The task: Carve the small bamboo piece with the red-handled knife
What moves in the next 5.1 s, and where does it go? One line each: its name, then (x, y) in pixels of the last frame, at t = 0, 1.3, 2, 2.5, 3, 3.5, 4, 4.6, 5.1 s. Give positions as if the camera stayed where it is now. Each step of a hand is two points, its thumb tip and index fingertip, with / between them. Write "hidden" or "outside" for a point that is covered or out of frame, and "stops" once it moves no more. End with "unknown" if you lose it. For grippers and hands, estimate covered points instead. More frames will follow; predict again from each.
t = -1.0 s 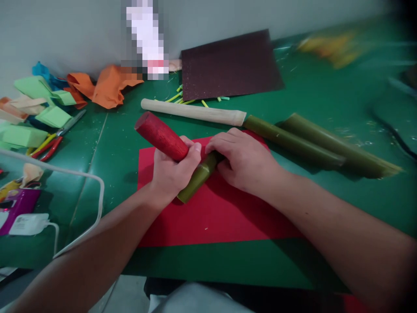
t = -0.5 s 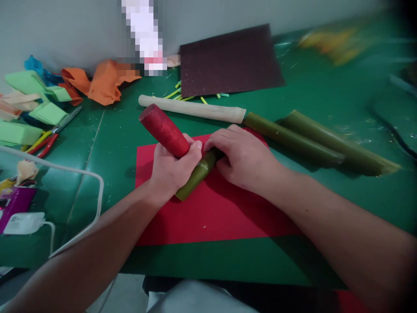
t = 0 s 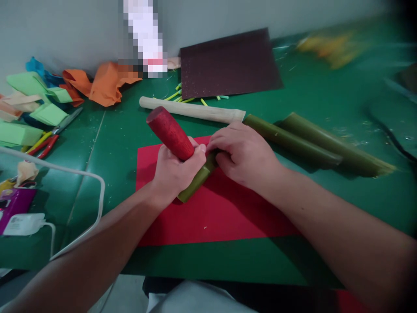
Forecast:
red-handled knife: (177, 143) (174, 141) (169, 146) (166, 151) (167, 151) (172, 163) (165, 151) (163, 149) (151, 156)
left hand: (204, 146)/(198, 158) (199, 145)/(193, 159) (195, 150)/(189, 163) (192, 153)/(187, 167) (192, 154)/(187, 168) (201, 162)/(194, 175) (198, 149)/(193, 164) (200, 146)/(193, 161) (194, 148)/(188, 160)

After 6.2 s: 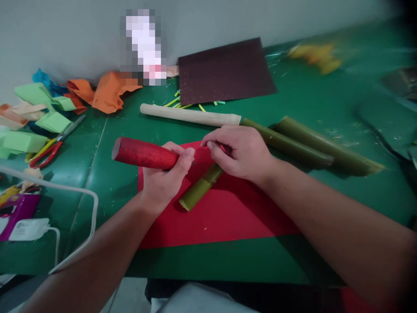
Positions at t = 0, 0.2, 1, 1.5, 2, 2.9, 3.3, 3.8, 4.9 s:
red-handled knife: (154, 156) (152, 154) (166, 155) (172, 154) (180, 152) (178, 152) (176, 154) (148, 149) (175, 156)
small green bamboo piece: (205, 183) (198, 178) (196, 174) (197, 175) (198, 176) (199, 175) (200, 174) (197, 177) (199, 174)
left hand: (192, 150)/(189, 159) (188, 146)/(186, 158) (198, 152)/(192, 166) (203, 155)/(197, 165) (205, 155)/(198, 165) (201, 157)/(195, 166) (199, 158)/(194, 171) (179, 143)/(182, 159) (203, 157)/(196, 168)
right hand: (211, 146)/(203, 148) (206, 148)/(201, 152) (193, 146)/(186, 150) (193, 146)/(188, 153) (195, 148)/(189, 155) (195, 145)/(188, 152) (196, 145)/(188, 151) (197, 148)/(192, 152) (195, 144)/(199, 155)

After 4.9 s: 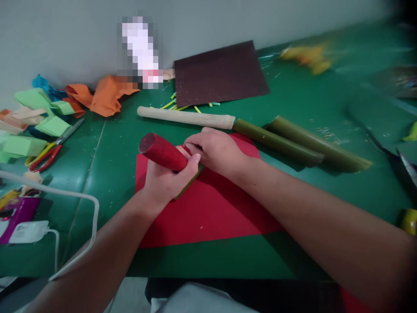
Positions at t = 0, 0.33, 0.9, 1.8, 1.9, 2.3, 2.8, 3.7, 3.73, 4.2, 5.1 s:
red-handled knife: (170, 156) (170, 153) (174, 147) (171, 149) (171, 149) (175, 148) (173, 147) (172, 146) (169, 146) (154, 145) (154, 145)
left hand: (197, 156)/(191, 168) (196, 154)/(190, 166) (196, 154)/(192, 165) (196, 153)/(191, 164) (196, 152)/(191, 163) (196, 153)/(190, 166) (198, 152)/(193, 162) (195, 151)/(190, 164) (194, 149)/(190, 163) (183, 137)/(184, 157) (165, 133)/(168, 146)
right hand: (190, 145)/(195, 156) (192, 145)/(196, 156) (192, 146)/(193, 155) (191, 144)/(192, 154) (191, 144)/(193, 155) (192, 144)/(192, 154) (191, 144)/(190, 153) (192, 143)/(190, 152) (192, 143)/(191, 152) (189, 138)/(191, 146) (189, 143)/(193, 149)

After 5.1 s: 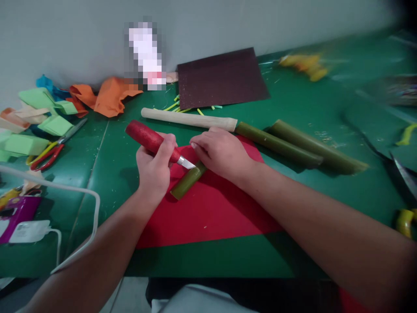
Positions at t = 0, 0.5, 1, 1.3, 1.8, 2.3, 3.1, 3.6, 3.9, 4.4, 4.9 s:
red-handled knife: (161, 146) (168, 142) (170, 141) (170, 143) (169, 142) (166, 143) (173, 145) (172, 147) (169, 147) (168, 145) (172, 147)
left hand: (172, 134)/(174, 147) (187, 134)/(182, 141) (191, 133)/(186, 143) (191, 135)/(185, 146) (188, 136)/(187, 145) (184, 134)/(183, 146) (194, 146)/(192, 155) (192, 148)/(190, 159) (189, 145)/(188, 157) (191, 143)/(189, 155) (196, 148)/(192, 161)

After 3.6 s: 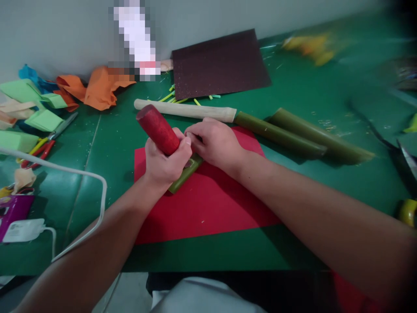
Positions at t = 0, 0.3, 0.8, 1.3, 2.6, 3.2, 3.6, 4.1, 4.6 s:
right hand: (191, 136)/(195, 147) (190, 135)/(191, 146) (190, 135)/(187, 145) (191, 135)/(197, 147) (189, 135)/(190, 146) stops

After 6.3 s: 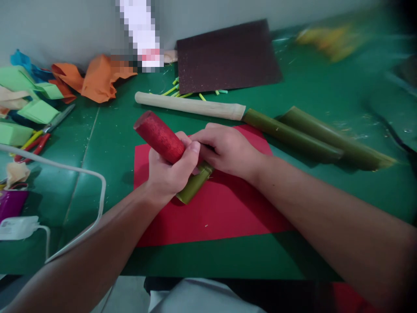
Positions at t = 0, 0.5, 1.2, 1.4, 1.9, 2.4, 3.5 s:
red-handled knife: (167, 145) (167, 146) (166, 147) (168, 146) (169, 144) (178, 142) (168, 147)
left hand: (198, 141)/(194, 159) (199, 141)/(194, 157) (199, 142)/(195, 155) (200, 142)/(197, 156) (202, 142)/(198, 154) (208, 141)/(201, 154) (197, 149)/(194, 160)

